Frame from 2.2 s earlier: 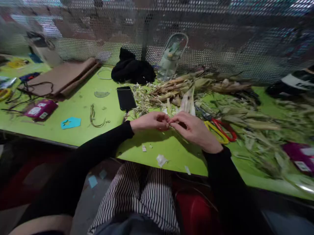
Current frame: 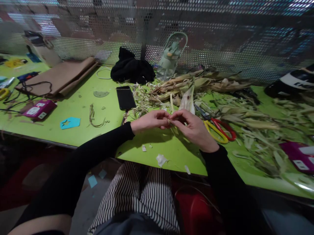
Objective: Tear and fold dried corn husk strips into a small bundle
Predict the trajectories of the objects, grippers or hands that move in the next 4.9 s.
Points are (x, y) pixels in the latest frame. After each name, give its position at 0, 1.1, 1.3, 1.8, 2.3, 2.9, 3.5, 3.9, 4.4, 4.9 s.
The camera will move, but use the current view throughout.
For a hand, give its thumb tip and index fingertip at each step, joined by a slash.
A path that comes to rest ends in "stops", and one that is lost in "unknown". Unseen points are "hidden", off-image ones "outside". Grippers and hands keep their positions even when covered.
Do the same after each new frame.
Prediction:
small bundle of corn husk strips: (170, 121) (171, 113) (170, 113) (172, 114) (173, 115) (176, 115) (180, 117) (180, 118) (173, 116) (169, 115)
left hand: (171, 123)/(172, 122) (172, 112)/(171, 110) (171, 110)/(173, 108) (173, 115)/(169, 112) (176, 123)/(173, 122) (179, 125)/(178, 124) (182, 125)/(171, 128) (180, 126)/(169, 128) (172, 118)/(169, 120) (171, 114)/(170, 118)
right hand: (171, 119)/(170, 118) (162, 119)/(161, 126) (156, 131)/(158, 137) (174, 109)/(169, 113) (173, 112)/(170, 113) (173, 114)/(174, 115) (182, 109)/(182, 115) (183, 108)/(178, 111) (178, 110)/(171, 112) (173, 112)/(172, 117)

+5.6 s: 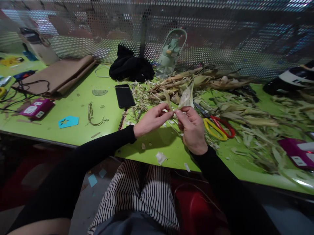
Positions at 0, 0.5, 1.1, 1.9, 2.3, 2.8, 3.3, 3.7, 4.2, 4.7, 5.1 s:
right hand: (175, 109)/(177, 114) (179, 106)/(180, 111) (176, 109)/(177, 112) (182, 106)/(184, 110) (180, 108)/(183, 110) (179, 109)/(179, 110) (180, 109)/(180, 108) (180, 110)/(179, 109) (182, 107)/(185, 104) (177, 112)/(178, 111) (180, 110)/(182, 111)

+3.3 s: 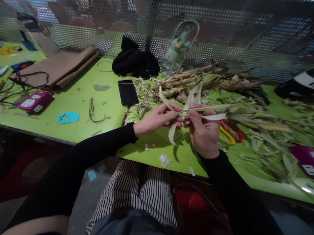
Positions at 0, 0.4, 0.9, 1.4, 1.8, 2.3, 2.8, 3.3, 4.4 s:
left hand: (180, 112)/(180, 111) (185, 119)/(182, 114) (183, 121)/(182, 117) (181, 110)/(179, 113) (185, 114)/(184, 117) (176, 108)/(177, 114) (184, 119)/(181, 117) (180, 122)/(178, 123) (174, 113)/(173, 112)
right hand: (189, 110)/(188, 109) (189, 110)/(187, 109) (192, 108)/(195, 105) (185, 112)/(186, 112) (189, 110)/(191, 112) (185, 109)/(183, 113) (186, 110)/(183, 110) (184, 112)/(182, 116) (177, 114)/(177, 117)

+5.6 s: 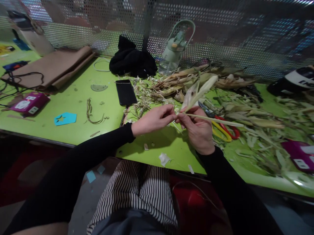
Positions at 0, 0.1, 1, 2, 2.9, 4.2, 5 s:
small bundle of corn husk strips: (180, 115) (180, 115) (178, 116) (178, 111) (177, 109) (175, 109) (174, 112)
left hand: (177, 115)/(172, 119) (178, 115)/(172, 118) (179, 120)/(177, 120) (173, 111)/(180, 112) (176, 110)/(175, 104) (175, 110)/(176, 109) (174, 115)/(175, 115)
right hand: (178, 112)/(180, 112) (179, 112)/(182, 113) (179, 116)/(188, 114) (188, 108)/(189, 106) (181, 110)/(181, 110) (180, 111)/(181, 109) (177, 112)/(179, 114)

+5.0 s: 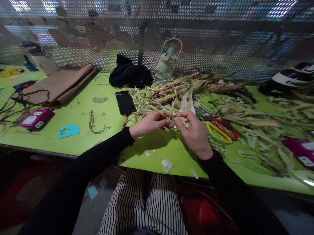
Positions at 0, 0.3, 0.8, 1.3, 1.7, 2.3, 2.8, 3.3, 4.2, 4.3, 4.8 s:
small bundle of corn husk strips: (171, 117) (172, 116) (169, 121) (171, 119) (168, 122) (172, 119) (172, 122) (168, 123) (169, 125) (169, 127) (167, 122)
left hand: (172, 121)/(172, 121) (172, 118)/(169, 117) (171, 128)/(169, 126) (174, 125)/(173, 128) (172, 125)/(170, 129) (177, 121)/(174, 128) (172, 127)/(174, 132) (173, 124)/(174, 130) (170, 129)/(173, 127) (170, 129)/(173, 129) (171, 129)/(173, 127)
right hand: (174, 118)/(176, 120) (172, 119)/(176, 115) (168, 123)/(169, 123) (172, 119)/(173, 120) (171, 123)/(166, 122) (173, 121)/(171, 121) (173, 123)/(169, 122) (171, 125)/(168, 123) (173, 128)/(173, 131) (173, 131)/(172, 133) (174, 126)/(169, 123)

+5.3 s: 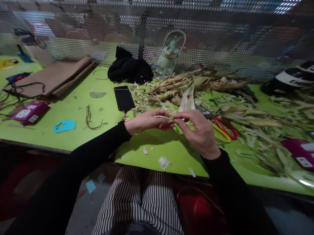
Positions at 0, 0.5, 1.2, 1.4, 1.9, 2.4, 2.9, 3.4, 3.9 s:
small bundle of corn husk strips: (171, 119) (171, 115) (172, 119) (173, 118) (177, 118) (175, 124) (171, 115) (170, 116) (173, 120)
left hand: (172, 121)/(172, 119) (170, 118)/(177, 118) (171, 123)/(172, 114) (171, 124)/(173, 112) (178, 133)/(180, 122) (182, 127)/(172, 135) (176, 115)/(168, 123) (168, 120)/(170, 126) (173, 121)/(169, 120)
right hand: (175, 119)/(171, 118) (180, 113)/(178, 109) (169, 120)/(168, 119) (174, 117)/(174, 119) (178, 114)/(178, 117) (176, 116)/(168, 116) (173, 117)/(176, 125) (174, 114)/(172, 119) (170, 116)/(172, 121)

